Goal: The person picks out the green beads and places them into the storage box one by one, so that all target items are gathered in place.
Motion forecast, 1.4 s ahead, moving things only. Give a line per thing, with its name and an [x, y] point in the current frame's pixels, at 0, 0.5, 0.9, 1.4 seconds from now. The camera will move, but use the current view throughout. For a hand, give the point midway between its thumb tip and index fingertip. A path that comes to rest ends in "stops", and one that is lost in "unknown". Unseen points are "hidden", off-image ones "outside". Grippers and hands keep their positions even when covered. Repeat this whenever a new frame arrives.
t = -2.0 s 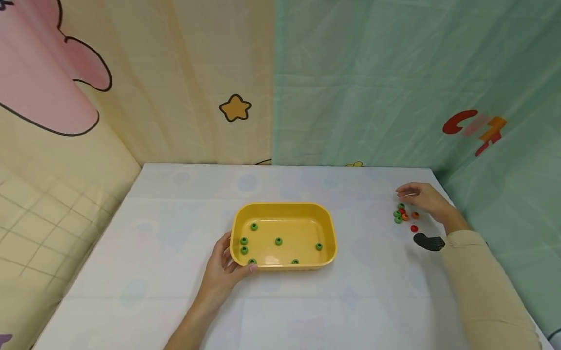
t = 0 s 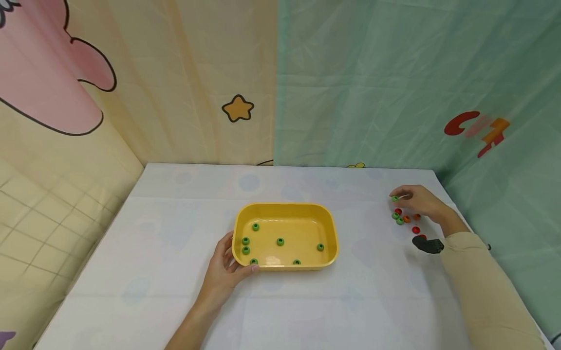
green bead: [394, 198] [380, 197] [364, 196] [346, 198]
right hand: [391, 201] [376, 199] [360, 199] [344, 202]

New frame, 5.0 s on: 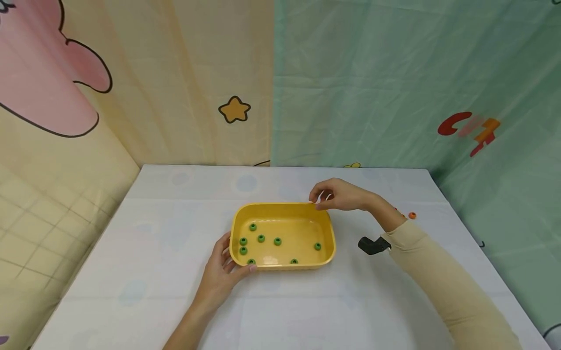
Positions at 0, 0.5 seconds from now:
right hand: [311, 206] [343, 202]

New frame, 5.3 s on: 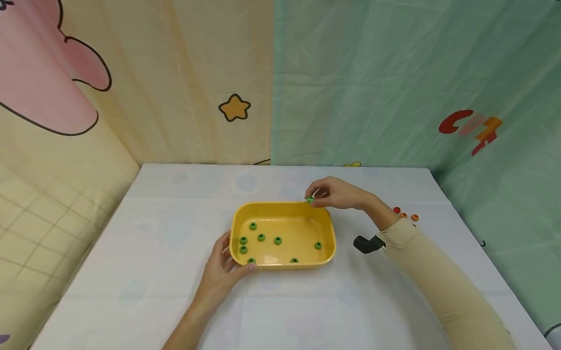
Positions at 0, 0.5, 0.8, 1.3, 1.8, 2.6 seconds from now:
green bead: [310, 200] [290, 203] [276, 205] [273, 220] stops
right hand: [307, 204] [286, 207] [272, 209] [268, 210] [285, 207] [319, 201]

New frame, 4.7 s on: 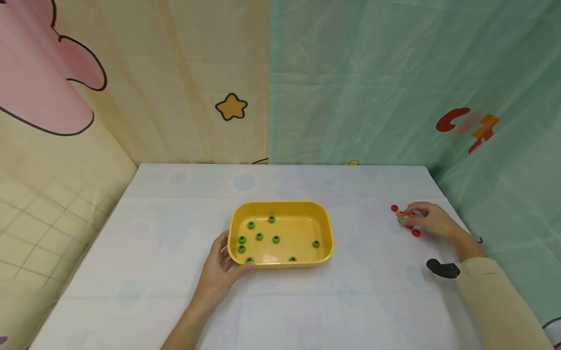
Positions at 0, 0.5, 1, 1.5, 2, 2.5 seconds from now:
green bead: [401, 220] [401, 218] [395, 208] [379, 201] [359, 198] [341, 196]
right hand: [402, 218] [401, 220] [393, 211] [375, 202] [357, 201] [339, 200]

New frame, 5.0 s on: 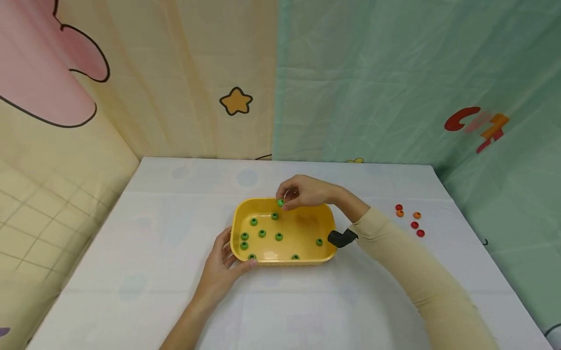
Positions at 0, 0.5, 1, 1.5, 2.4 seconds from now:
green bead: [280, 203] [267, 205] [254, 235] stops
right hand: [279, 207] [264, 211] [251, 213] [254, 213] [286, 205]

